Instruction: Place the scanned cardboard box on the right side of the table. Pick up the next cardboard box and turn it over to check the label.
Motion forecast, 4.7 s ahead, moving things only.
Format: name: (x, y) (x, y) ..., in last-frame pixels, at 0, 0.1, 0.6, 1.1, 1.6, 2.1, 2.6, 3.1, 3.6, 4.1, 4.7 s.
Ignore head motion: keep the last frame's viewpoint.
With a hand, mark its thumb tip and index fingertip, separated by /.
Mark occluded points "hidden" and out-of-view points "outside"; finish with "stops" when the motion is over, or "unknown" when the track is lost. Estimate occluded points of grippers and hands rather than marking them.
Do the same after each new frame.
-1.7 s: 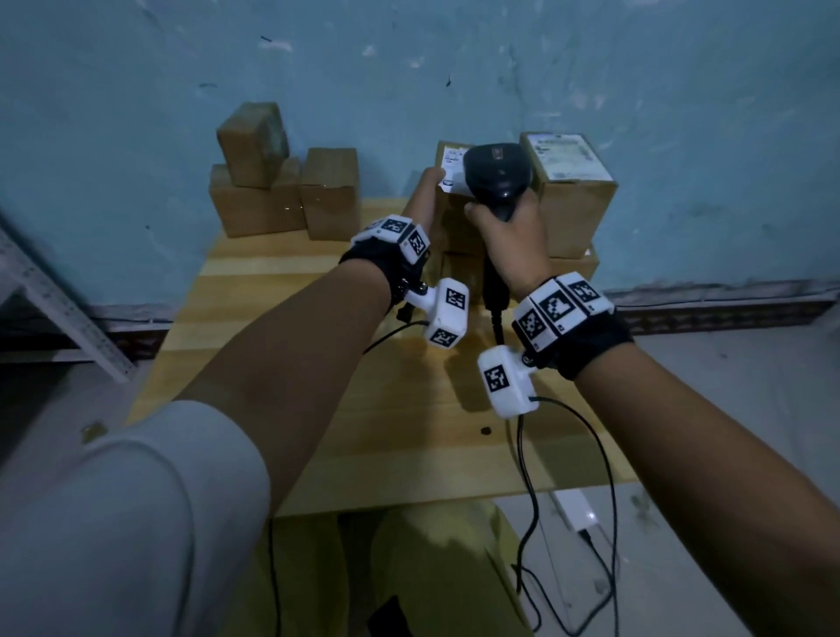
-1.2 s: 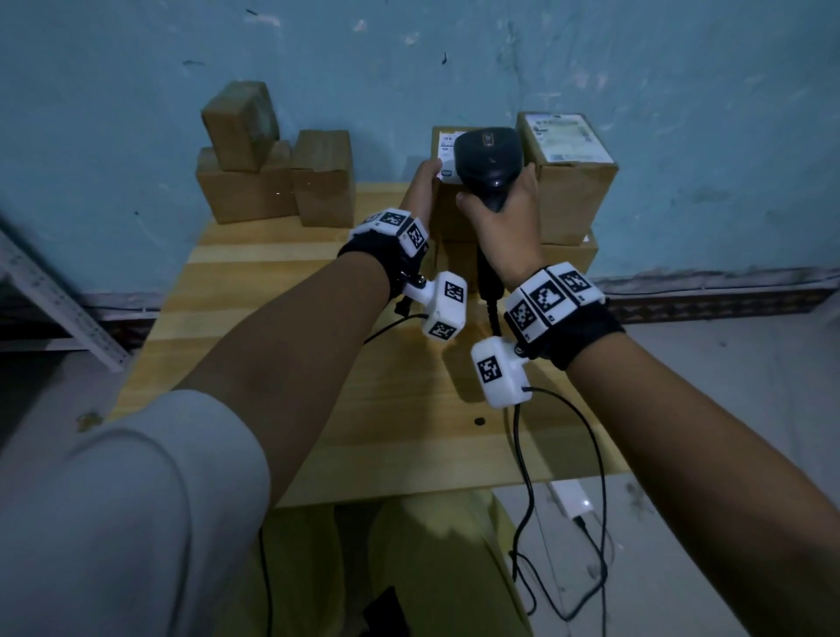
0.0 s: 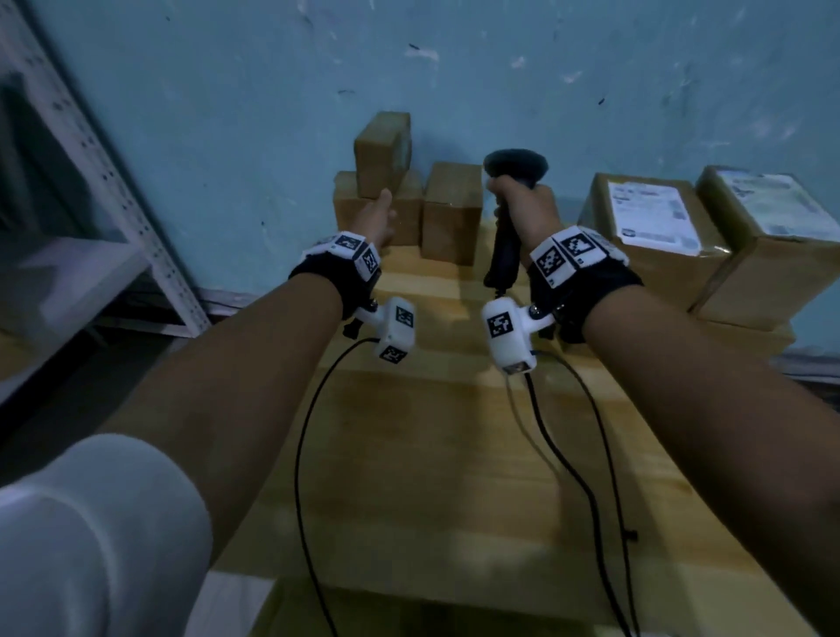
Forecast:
black handheld barcode scanner: (509, 210) (510, 204) (491, 229) (511, 256) (503, 370) (498, 409) (506, 399) (514, 389) (509, 420) (514, 445) (507, 429)
tall cardboard box with white and yellow label: (451, 211) (451, 211) (451, 211) (459, 239) (425, 331) (407, 359) (415, 347) (428, 351) (424, 370) (398, 390) (385, 365)
left hand: (385, 194)/(395, 206) (394, 195)/(399, 206) (412, 179)/(414, 199) (421, 183)/(418, 219) (409, 303)/(392, 317) (373, 354)/(375, 312) (414, 350)/(361, 322) (419, 420)/(355, 321) (411, 414)/(378, 356) (407, 440)/(307, 358) (424, 377)/(301, 350)
right hand: (484, 189)/(493, 201) (486, 184)/(497, 194) (469, 209)/(477, 217) (479, 237)/(491, 234) (471, 354)/(469, 344) (471, 383)/(468, 395) (476, 377)/(470, 376) (487, 367)/(481, 357) (480, 406)/(481, 383) (473, 433)/(483, 390) (448, 439)/(478, 380)

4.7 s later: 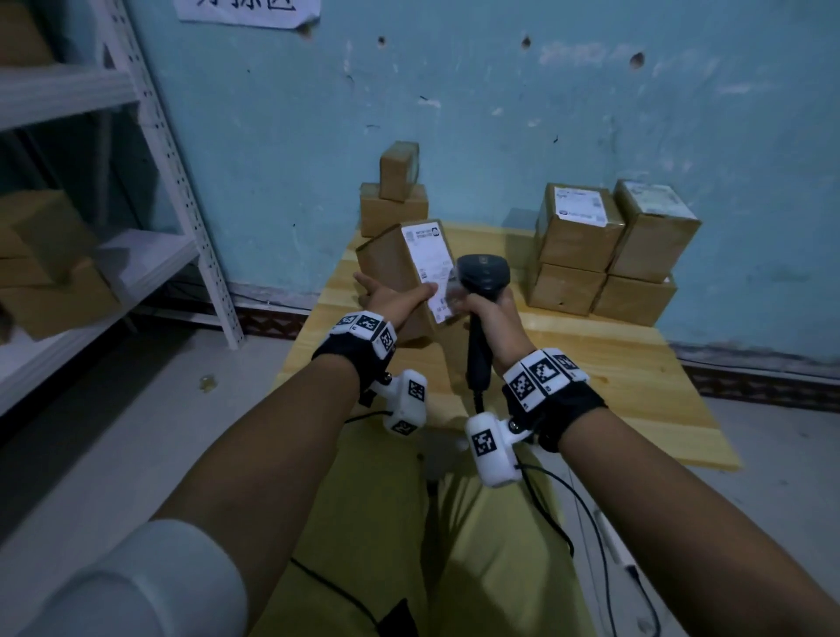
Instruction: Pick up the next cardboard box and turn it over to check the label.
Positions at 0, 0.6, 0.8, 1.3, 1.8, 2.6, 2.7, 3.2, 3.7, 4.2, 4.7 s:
black handheld barcode scanner: (482, 310) (463, 305) (466, 305) (466, 314) (471, 325) (507, 309) (510, 309) (510, 289) (493, 274) (491, 275) (486, 277)
tall cardboard box with white and yellow label: (408, 277) (397, 281) (397, 282) (400, 283) (403, 286) (436, 290) (436, 295) (436, 313) (432, 303) stops
left hand: (432, 286)/(351, 277) (412, 296)/(379, 283) (409, 295)/(380, 281) (405, 301)/(378, 281) (406, 303)/(373, 269) (427, 285)/(384, 255) (426, 280)/(392, 270) (424, 326)/(377, 288) (421, 320)/(389, 297) (421, 328)/(392, 288) (423, 333)/(395, 277)
right hand: (448, 305)/(465, 289) (430, 300)/(449, 284) (429, 298)/(449, 286) (441, 314)/(453, 290) (450, 315)/(450, 292) (482, 294)/(485, 287) (483, 297)/(488, 286) (490, 281)/(500, 272) (465, 270)/(480, 247) (463, 274)/(470, 249) (457, 278)/(466, 249)

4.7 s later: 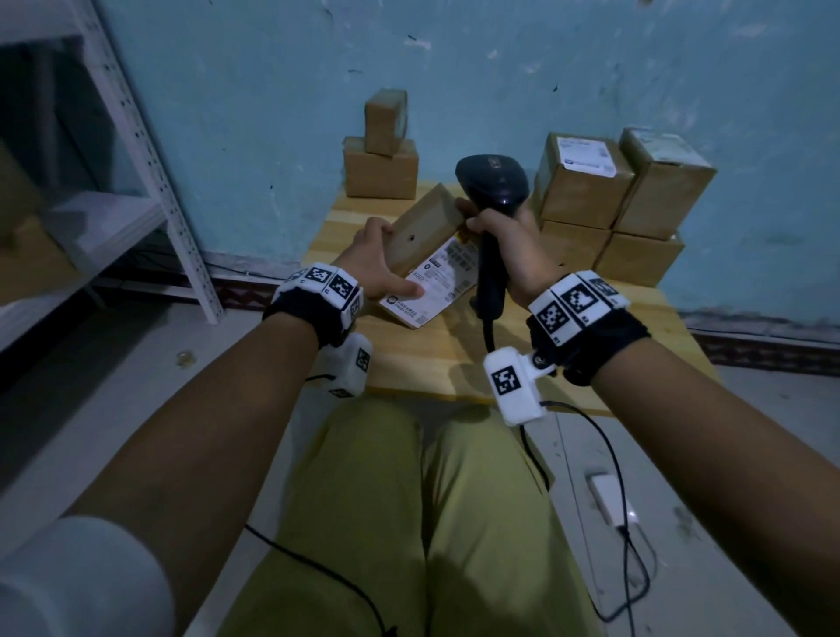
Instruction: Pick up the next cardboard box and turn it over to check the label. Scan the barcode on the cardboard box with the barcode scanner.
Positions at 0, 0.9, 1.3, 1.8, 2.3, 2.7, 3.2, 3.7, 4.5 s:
black handheld barcode scanner: (492, 225) (464, 250) (457, 268) (450, 271) (458, 278) (472, 293) (471, 296) (474, 296) (532, 250)
tall cardboard box with white and yellow label: (427, 255) (396, 246) (397, 242) (395, 242) (393, 241) (395, 244) (395, 243) (394, 240) (494, 201)
left hand: (419, 293)/(387, 233) (416, 262)/(361, 244) (410, 269)/(360, 247) (417, 268)/(375, 247) (405, 266)/(371, 245) (405, 270)/(357, 243) (416, 268)/(361, 246) (404, 267)/(363, 241) (485, 209)/(487, 240)
right hand: (460, 225)/(469, 194) (442, 234)/(441, 230) (426, 250)/(426, 260) (414, 260)/(417, 269) (421, 265)/(425, 268) (433, 272)/(441, 284) (430, 278)/(436, 289) (433, 280)/(440, 287) (505, 227)/(506, 221)

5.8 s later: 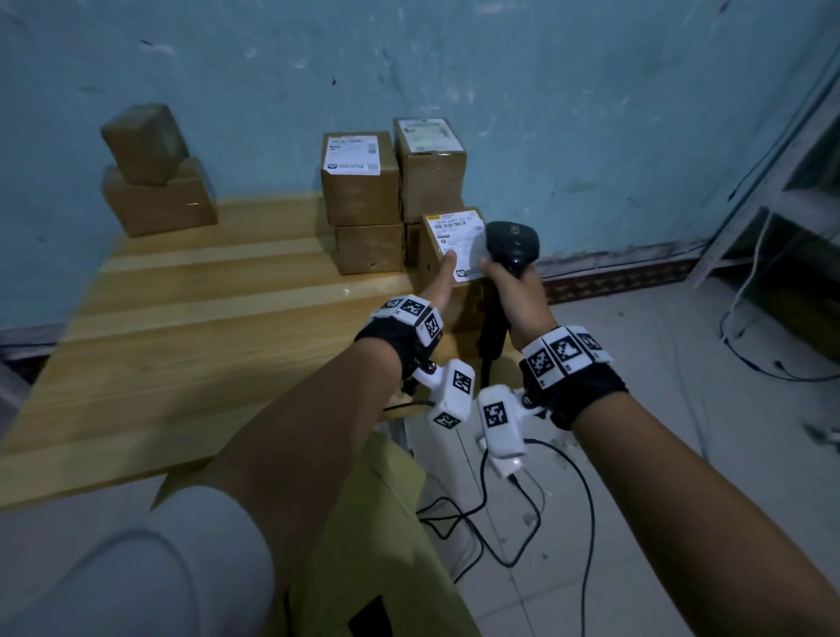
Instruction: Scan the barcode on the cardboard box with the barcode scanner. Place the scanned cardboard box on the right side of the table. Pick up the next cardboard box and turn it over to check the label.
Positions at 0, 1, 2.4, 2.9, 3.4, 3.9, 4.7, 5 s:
black handheld barcode scanner: (503, 280) (327, 219) (197, 163) (171, 151) (198, 215) (245, 312) (245, 305) (252, 322)
small slim cardboard box: (144, 143) (144, 143) (144, 143) (140, 146) (153, 192) (190, 257) (176, 254) (187, 264)
left hand: (455, 252)/(473, 267) (203, 193)/(226, 236) (106, 147)/(80, 137) (95, 122)/(120, 144) (108, 176)/(132, 193) (186, 291)/(177, 307) (165, 301)/(172, 296) (182, 318)/(178, 308)
right hand: (473, 264)/(474, 255) (252, 194)/(299, 189) (169, 140)/(171, 156) (146, 132)/(144, 141) (159, 188)/(159, 197) (162, 279)/(220, 295) (189, 295)/(206, 293) (212, 314)/(215, 316)

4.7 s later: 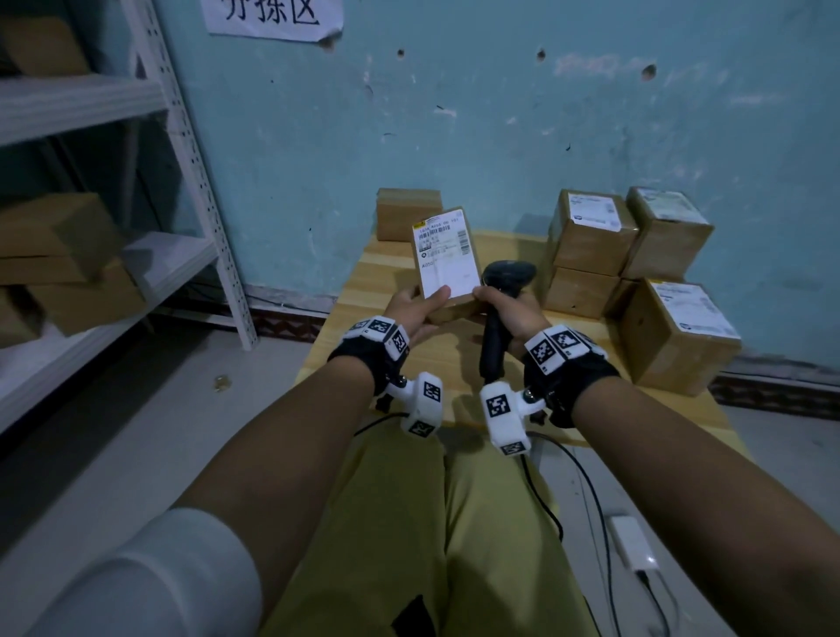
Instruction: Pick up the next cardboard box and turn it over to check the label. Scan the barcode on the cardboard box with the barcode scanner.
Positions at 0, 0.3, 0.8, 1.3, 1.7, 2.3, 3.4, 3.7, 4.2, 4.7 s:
black handheld barcode scanner: (500, 311) (498, 326) (500, 334) (485, 322) (462, 322) (463, 326) (510, 324) (574, 330) (632, 340) (625, 339)
small slim cardboard box: (446, 261) (448, 270) (448, 281) (440, 290) (437, 285) (438, 284) (471, 293) (536, 312) (600, 322) (595, 324)
left hand: (447, 293)/(441, 291) (449, 309)/(438, 301) (447, 322)/(426, 300) (438, 332)/(420, 312) (439, 329)/(422, 312) (438, 327)/(426, 314) (465, 319)/(454, 319) (539, 332)/(522, 338) (594, 340)/(578, 348) (568, 338)/(577, 345)
right hand: (467, 293)/(471, 295) (471, 311)/(472, 313) (476, 310)/(480, 314) (463, 308)/(466, 307) (440, 315)/(443, 313) (435, 321)/(437, 323) (482, 315)/(483, 304) (544, 325)/(545, 311) (604, 333)/(603, 326) (597, 331)/(600, 330)

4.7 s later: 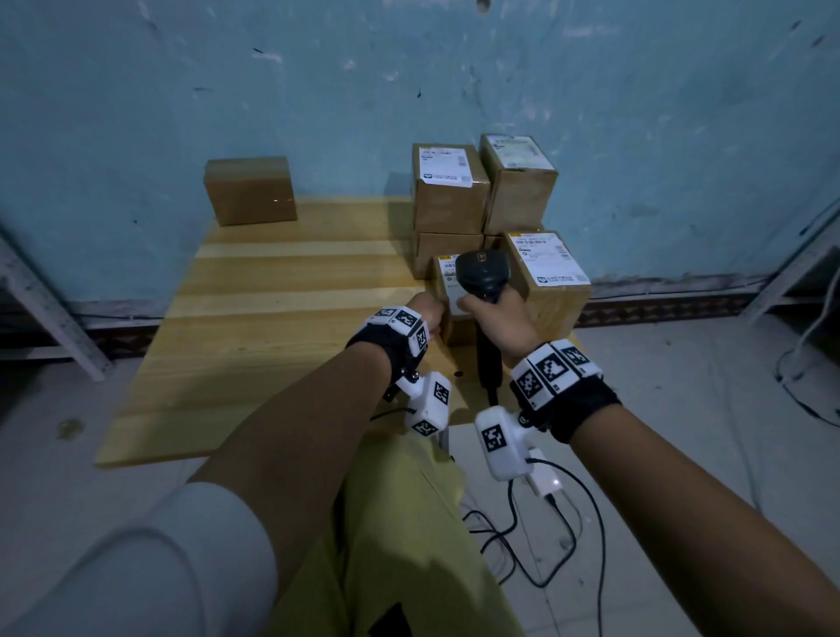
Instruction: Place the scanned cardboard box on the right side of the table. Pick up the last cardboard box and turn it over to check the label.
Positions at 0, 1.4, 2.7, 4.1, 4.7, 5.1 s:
black handheld barcode scanner: (486, 306) (297, 231) (293, 173) (366, 298) (364, 271) (345, 238)
small slim cardboard box: (454, 296) (468, 283) (468, 283) (468, 283) (468, 283) hidden
plain brown rectangular cardboard box: (251, 190) (251, 190) (248, 188) (288, 307) (287, 302) (277, 294)
left hand: (438, 310)/(445, 318) (172, 207)/(181, 219) (219, 164)/(231, 188) (274, 354)/(229, 274) (226, 269)/(240, 307) (216, 284)/(270, 345)
right hand: (458, 303)/(461, 300) (251, 210)/(272, 225) (267, 154)/(274, 165) (340, 275)/(336, 284) (337, 254)/(333, 250) (311, 231)/(307, 222)

